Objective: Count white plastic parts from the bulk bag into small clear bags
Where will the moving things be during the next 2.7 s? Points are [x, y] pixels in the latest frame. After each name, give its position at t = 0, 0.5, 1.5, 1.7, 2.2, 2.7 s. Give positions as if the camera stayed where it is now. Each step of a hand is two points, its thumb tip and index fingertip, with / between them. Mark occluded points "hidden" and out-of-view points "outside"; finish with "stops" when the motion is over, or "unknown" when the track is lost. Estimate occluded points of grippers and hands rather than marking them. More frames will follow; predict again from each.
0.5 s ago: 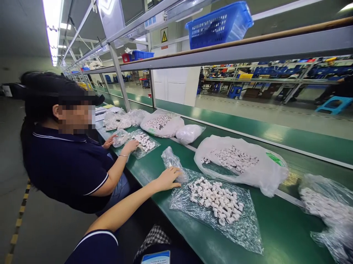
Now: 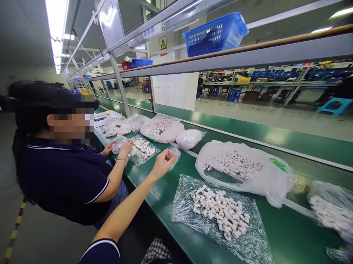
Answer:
small clear plastic bag: [173, 156] [202, 166] [244, 193] [240, 181] [211, 213] outside
left hand: [177, 156]/[173, 159] [200, 151]/[198, 152] [205, 158]/[203, 166] [214, 162]/[211, 170] [190, 184]/[193, 192] outside

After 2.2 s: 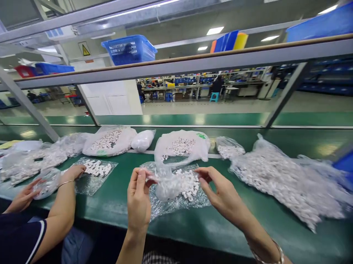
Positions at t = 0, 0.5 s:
small clear plastic bag: [167, 183] [172, 245]
left hand: [147, 171]/[152, 177] outside
right hand: [202, 181]/[196, 175] [210, 252]/[209, 258]

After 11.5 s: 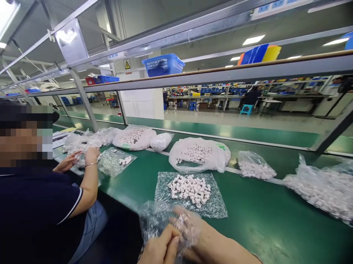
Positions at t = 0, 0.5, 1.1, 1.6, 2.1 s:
small clear plastic bag: [164, 224] [164, 220] [161, 220] [161, 220] [166, 214]
handful of white plastic parts: hidden [210, 185] [213, 175] [215, 173] [207, 178]
left hand: [175, 234]/[177, 244] [130, 152]/[126, 156] [128, 157]/[128, 157] [132, 154]/[129, 157] [131, 145]/[128, 150]
right hand: [179, 246]/[169, 237] [210, 188]/[209, 185] [206, 174]/[207, 176] [213, 168]/[213, 170] [204, 174]/[208, 180]

